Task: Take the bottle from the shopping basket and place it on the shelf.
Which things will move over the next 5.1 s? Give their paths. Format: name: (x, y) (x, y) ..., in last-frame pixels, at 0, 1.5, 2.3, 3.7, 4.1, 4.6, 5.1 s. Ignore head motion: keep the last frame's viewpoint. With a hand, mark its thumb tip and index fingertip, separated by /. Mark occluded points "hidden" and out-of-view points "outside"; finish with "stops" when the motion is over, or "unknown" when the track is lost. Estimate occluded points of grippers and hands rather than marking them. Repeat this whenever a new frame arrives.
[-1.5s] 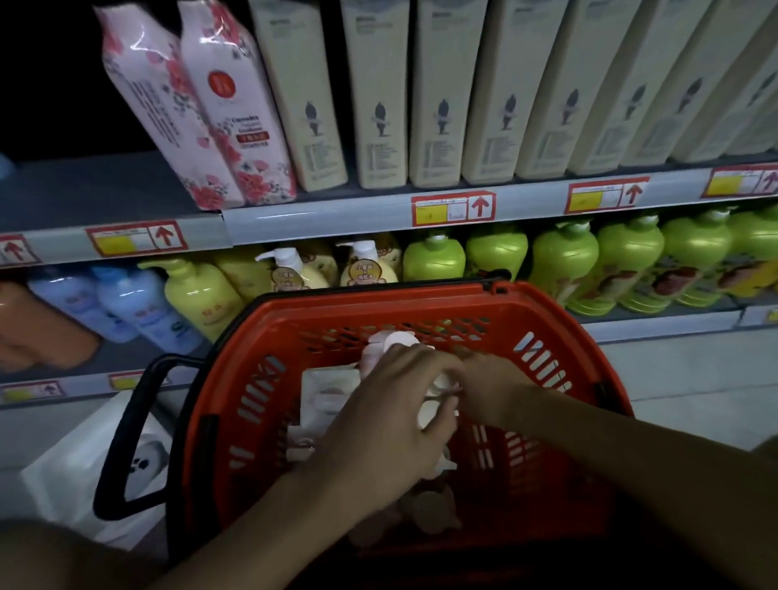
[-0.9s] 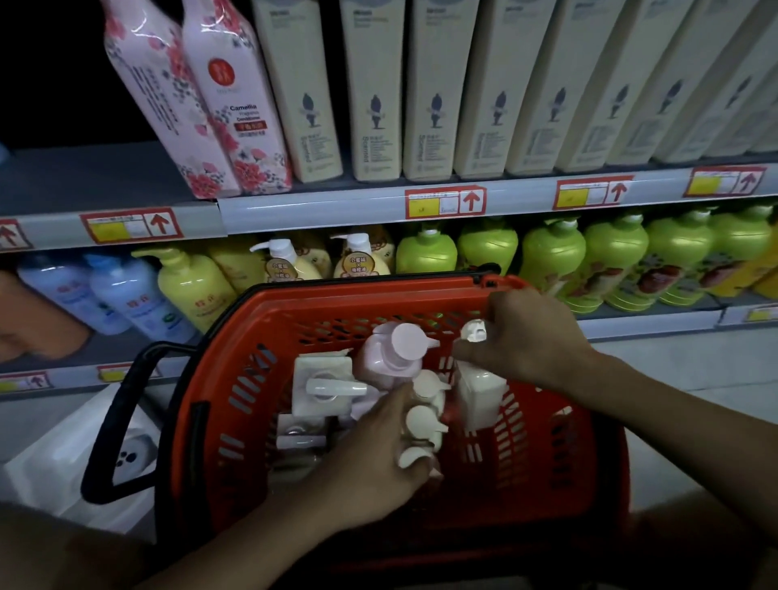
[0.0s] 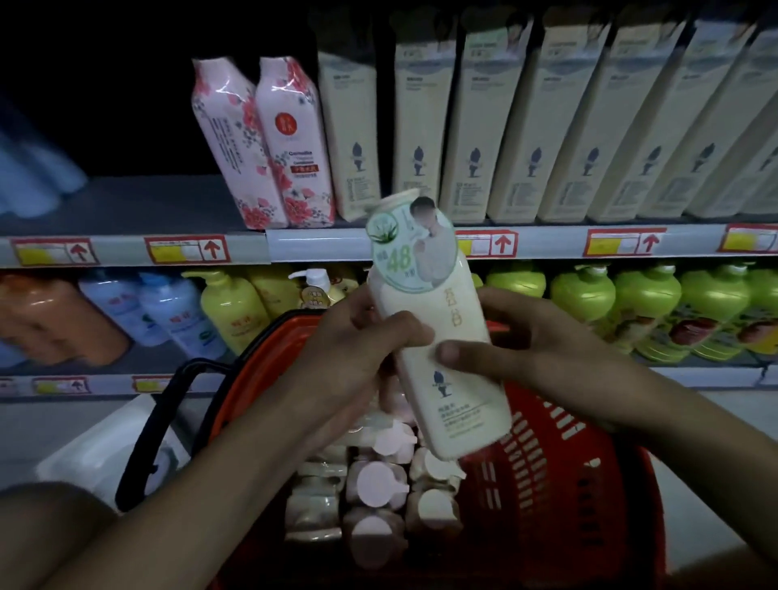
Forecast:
cream pump bottle with round green tag: (438, 335) outside outside outside stops
cream pump bottle with round green tag: (448, 427) (448, 427) (448, 427) (448, 427) (448, 427) (442, 425) (486, 465)
left hand: (434, 340)/(428, 295) outside outside (282, 322)/(276, 280) (361, 384)/(365, 371) (443, 498)/(453, 461) (458, 493)/(460, 426)

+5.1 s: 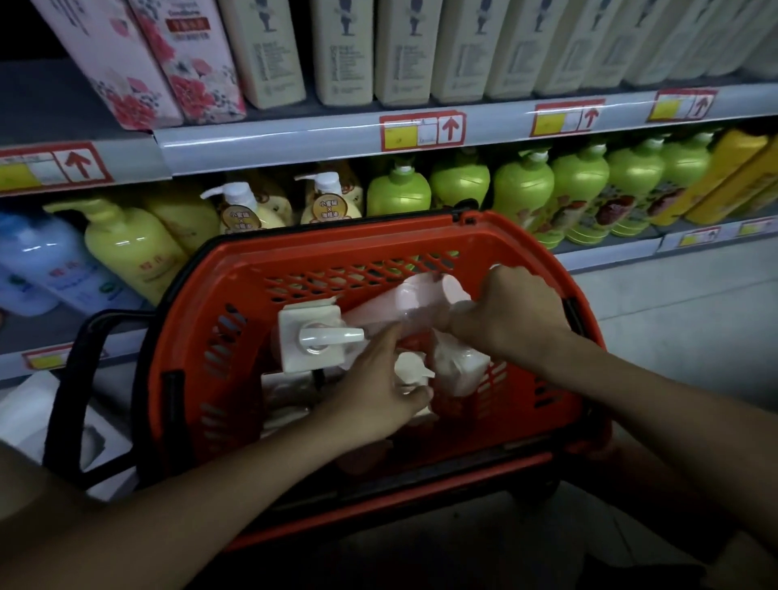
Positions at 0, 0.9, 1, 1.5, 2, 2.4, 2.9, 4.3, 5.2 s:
cream pump bottle with round green tag: (459, 355) (208, 170) (99, 131) hidden hidden hidden hidden hidden hidden
cream pump bottle with round green tag: (412, 371) (412, 371) (412, 371) hidden hidden hidden hidden hidden (416, 317)
left hand: (435, 387)/(427, 327) (216, 216)/(280, 159) (129, 192)/(201, 101) unknown
right hand: (415, 306)/(484, 316) (314, 256)/(292, 213) (235, 258)/(232, 186) unknown

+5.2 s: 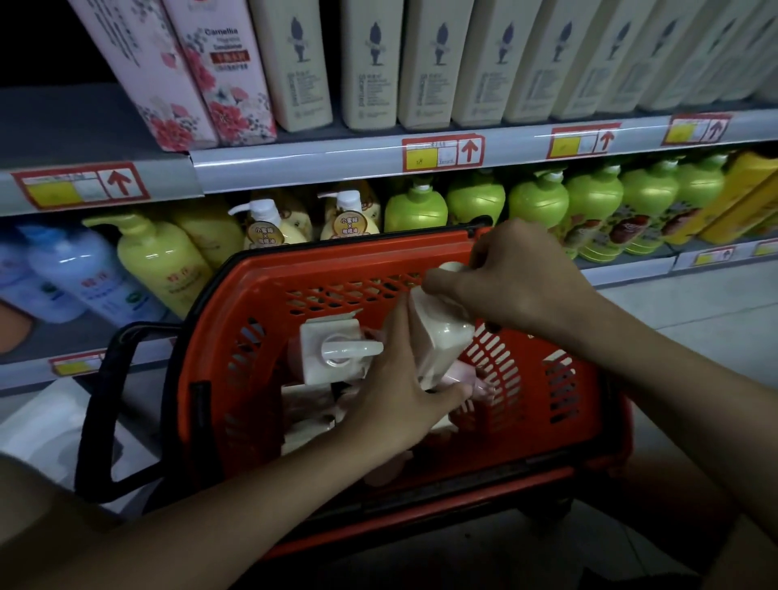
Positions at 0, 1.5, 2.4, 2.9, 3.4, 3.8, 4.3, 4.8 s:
cream pump bottle with round green tag: (438, 335) (89, 42) hidden outside outside stops
cream pump bottle with round green tag: (442, 426) (442, 426) (442, 426) (442, 426) (442, 426) (442, 426) (442, 426) (442, 387)
left hand: (471, 381)/(419, 287) (69, 67)/outside unknown
right hand: (425, 275)/(492, 293) (127, 121)/(190, 104) unknown

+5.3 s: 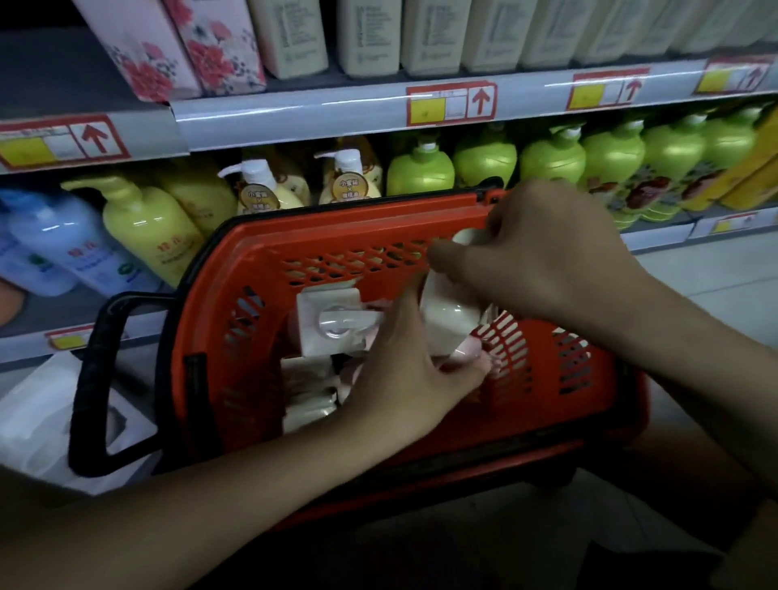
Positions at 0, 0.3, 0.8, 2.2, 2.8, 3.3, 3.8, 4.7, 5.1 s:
cream pump bottle with round green tag: (450, 304) (448, 255) (295, 30) hidden hidden hidden hidden hidden hidden
pink pump bottle with round green tag: (466, 352) (466, 352) (466, 352) (466, 352) (466, 352) (466, 352) (419, 313) (454, 285) (495, 268)
left hand: (485, 355)/(444, 270) (473, 260)/(433, 209) (281, 45)/outside unknown
right hand: (432, 241)/(515, 262) (512, 75)/(498, 189) (343, 65)/(330, 46) unknown

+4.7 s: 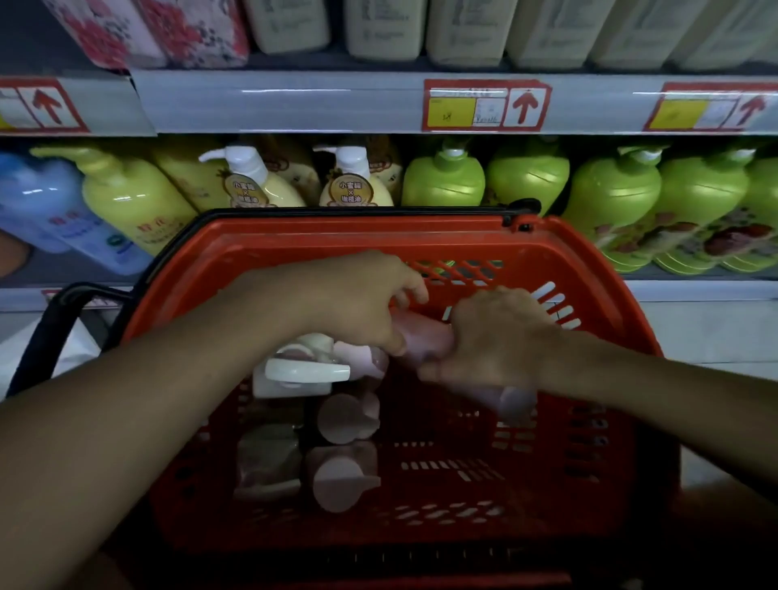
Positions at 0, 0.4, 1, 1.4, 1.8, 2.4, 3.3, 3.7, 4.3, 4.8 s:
pink pump bottle with round green tag: (438, 347) (482, 373) hidden hidden hidden hidden hidden hidden hidden hidden
pink pump bottle with round green tag: (361, 361) (361, 361) (361, 361) (361, 361) (361, 361) (361, 361) (361, 361) (361, 361) (361, 361) (377, 335)
left hand: (406, 352)/(431, 300) (447, 407)/(469, 286) unknown

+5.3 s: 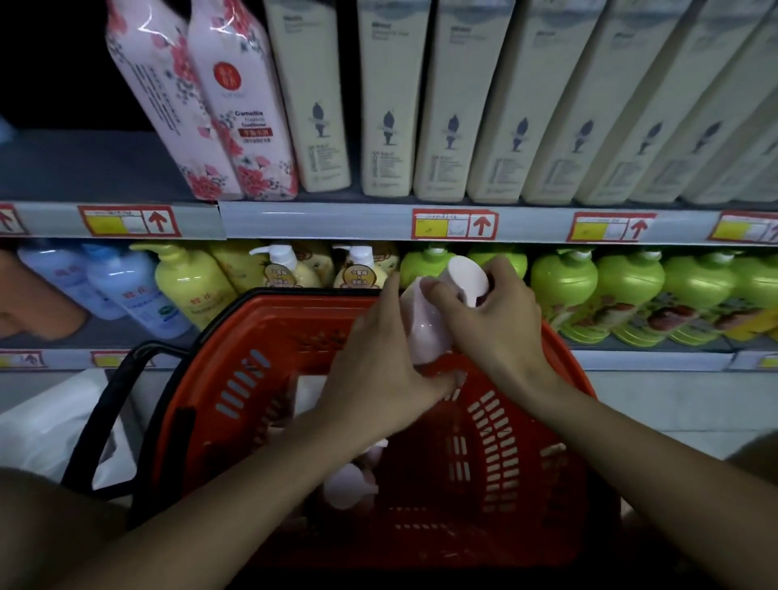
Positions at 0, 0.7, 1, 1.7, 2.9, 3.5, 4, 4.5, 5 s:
pink pump bottle with round green tag: (432, 316) (413, 310) (471, 268) hidden outside outside hidden hidden hidden
pink pump bottle with round green tag: (373, 450) (373, 450) (373, 450) (373, 450) (373, 450) (373, 450) (358, 439) (421, 355) (425, 309)
left hand: (467, 376)/(414, 277) (405, 281)/(396, 245) (443, 322)/(434, 269) outside outside (431, 279)/(417, 246) (373, 337)/(383, 323) (378, 325)/(400, 308) (455, 357)/(410, 267)
right hand: (431, 276)/(477, 293) (418, 342)/(408, 316) (479, 305)/(462, 279) unknown

